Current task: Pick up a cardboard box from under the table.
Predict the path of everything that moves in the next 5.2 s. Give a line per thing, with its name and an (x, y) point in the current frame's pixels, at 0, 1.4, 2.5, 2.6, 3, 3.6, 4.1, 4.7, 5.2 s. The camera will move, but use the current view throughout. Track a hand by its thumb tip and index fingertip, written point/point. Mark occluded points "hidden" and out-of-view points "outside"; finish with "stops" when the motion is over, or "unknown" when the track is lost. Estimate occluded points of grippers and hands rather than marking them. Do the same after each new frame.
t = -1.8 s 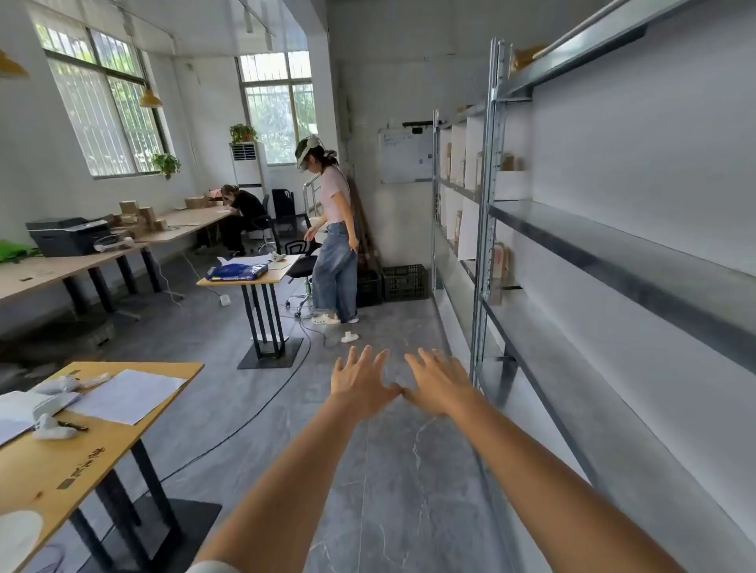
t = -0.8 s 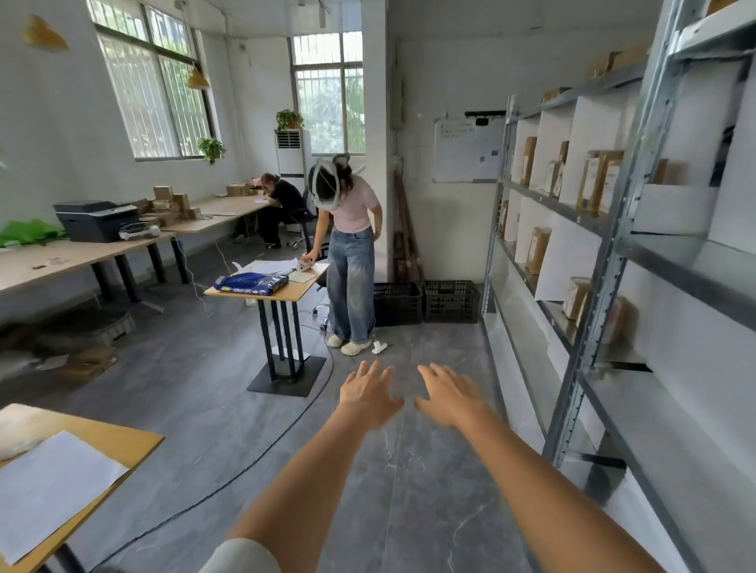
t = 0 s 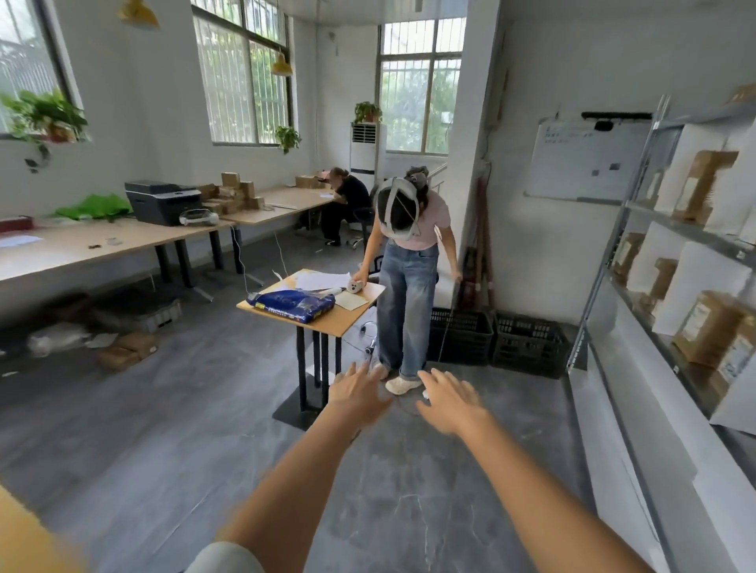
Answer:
left hand: (392, 391)/(382, 363) (188, 265)/(176, 259) (126, 241)/(117, 240) (120, 242)/(110, 241) (101, 243)/(92, 243) (92, 270)/(85, 273) (105, 336)/(98, 342) (108, 351)/(103, 359) (107, 348)/(103, 357)
right hand: (417, 399)/(421, 371) (211, 259)/(207, 252) (146, 237)/(141, 232) (140, 238)/(135, 233) (118, 240)/(113, 237) (107, 267)/(103, 267) (116, 335)/(115, 336) (118, 348)/(119, 346) (116, 348)/(116, 345)

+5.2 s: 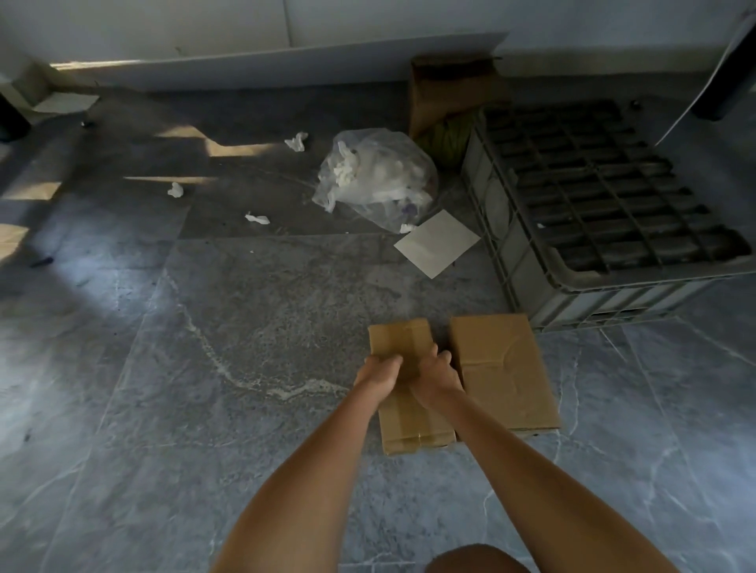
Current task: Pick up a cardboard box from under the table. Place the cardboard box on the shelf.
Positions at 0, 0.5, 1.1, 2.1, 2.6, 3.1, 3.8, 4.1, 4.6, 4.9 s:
narrow taped cardboard box with pink note: (410, 385) (412, 368) hidden hidden hidden hidden hidden hidden hidden hidden
left hand: (399, 355)/(379, 362) (381, 319)/(360, 312) unknown
right hand: (421, 377)/(434, 348) (548, 350)/(498, 270) unknown

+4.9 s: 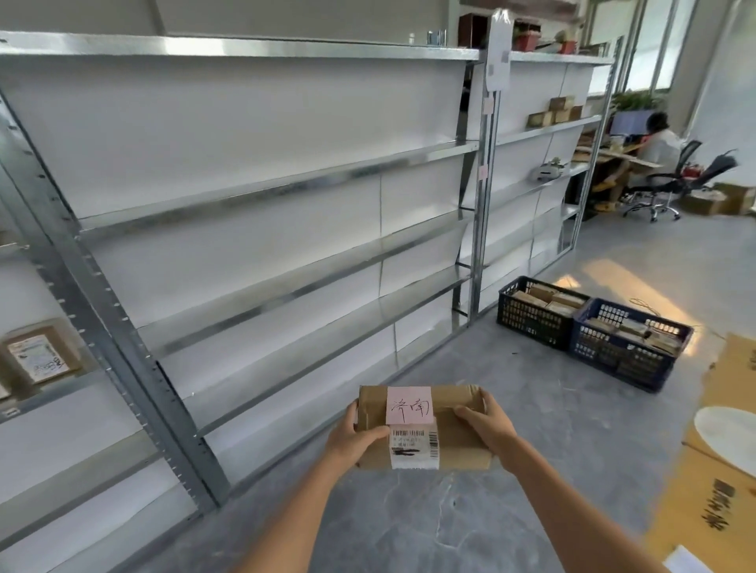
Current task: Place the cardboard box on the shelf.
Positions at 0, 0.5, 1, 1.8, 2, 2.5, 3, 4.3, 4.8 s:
narrow taped cardboard box with pink note: (423, 428) (451, 319) (498, 273) (540, 205) (536, 188) (507, 151) (474, 134) (457, 135) (457, 135)
left hand: (392, 425)/(368, 399) (423, 306)/(413, 306) (472, 261)/(470, 265) (524, 196)/(519, 204) (520, 181)/(516, 186) (494, 146)/(487, 149) (464, 129)/(459, 132) (456, 135)/(444, 136) (475, 149)/(460, 151)
right hand: (454, 406)/(471, 386) (477, 312)/(489, 306) (521, 266)/(530, 266) (556, 201)/(563, 202) (552, 182)/(559, 183) (525, 143)/(527, 143) (487, 121)/(485, 123) (475, 133)/(473, 133) (487, 146)/(480, 146)

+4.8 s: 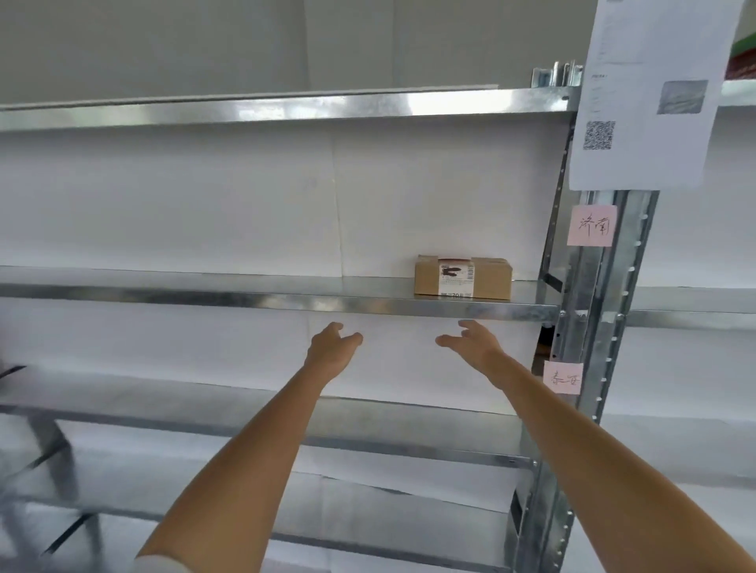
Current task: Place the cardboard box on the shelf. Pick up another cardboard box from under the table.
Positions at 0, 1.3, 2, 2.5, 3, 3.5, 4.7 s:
left hand: (359, 336)/(343, 325) outside outside unknown
right hand: (434, 337)/(457, 324) outside outside outside unknown

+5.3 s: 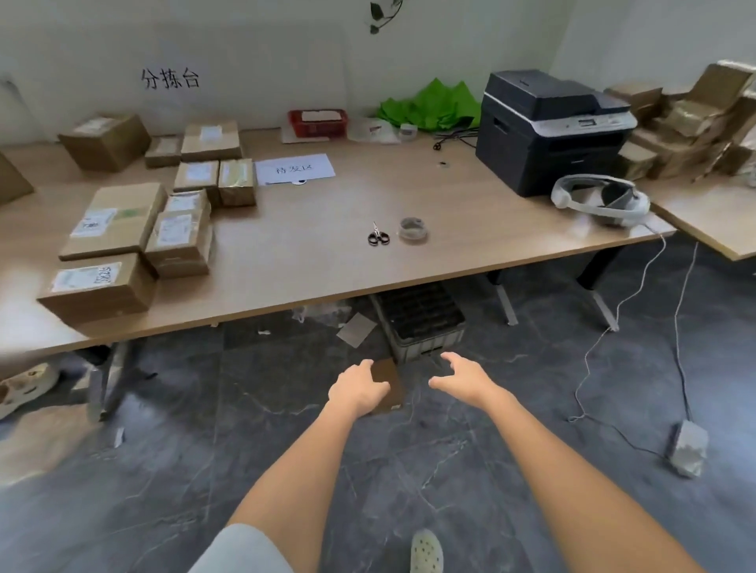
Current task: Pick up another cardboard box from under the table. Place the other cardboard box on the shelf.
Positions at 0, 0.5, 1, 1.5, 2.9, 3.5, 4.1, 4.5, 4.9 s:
wider cardboard box with pink note: (385, 386) (385, 386) (385, 386) (384, 383) (466, 339) (740, 519) hidden hidden hidden
left hand: (385, 381)/(372, 357) (389, 343)/(374, 331) (378, 381)/(365, 371) (378, 382)/(365, 378) (470, 323)/(445, 316) outside/(741, 445) unknown
right hand: (431, 380)/(441, 352) (412, 339)/(417, 329) (390, 373)/(395, 366) (387, 379)/(398, 371) (490, 332)/(503, 343) outside unknown

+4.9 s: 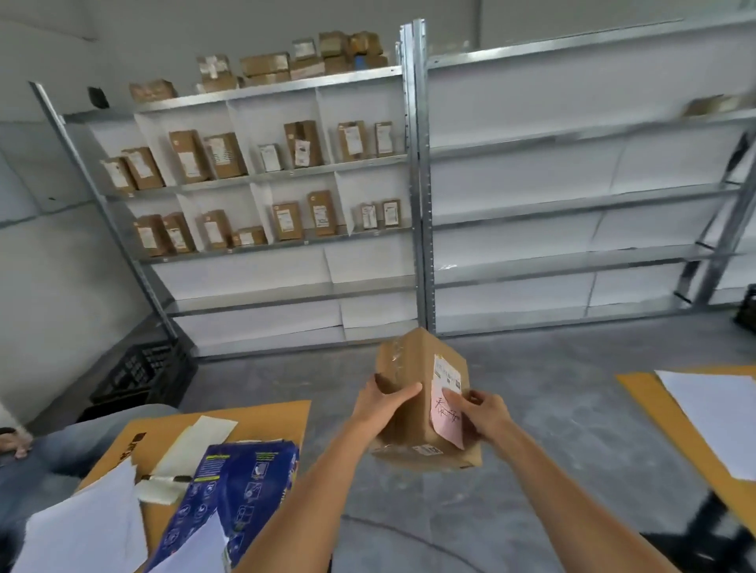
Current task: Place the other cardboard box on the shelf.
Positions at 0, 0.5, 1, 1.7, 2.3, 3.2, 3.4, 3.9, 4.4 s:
wider cardboard box with pink note: (425, 399) (517, 347) (521, 296) (600, 244) (639, 218) (728, 190) (751, 187) outside outside
left hand: (421, 381)/(397, 376) (502, 336)/(495, 343) (508, 287)/(509, 298) (590, 233)/(587, 243) (629, 209)/(629, 212) (719, 180)/(717, 185) (741, 177)/(739, 186) outside outside
right hand: (441, 392)/(453, 406) (540, 357)/(544, 356) (536, 299)/(550, 294) (615, 244)/(618, 253) (656, 223)/(664, 227) (747, 193)/(750, 200) outside outside outside

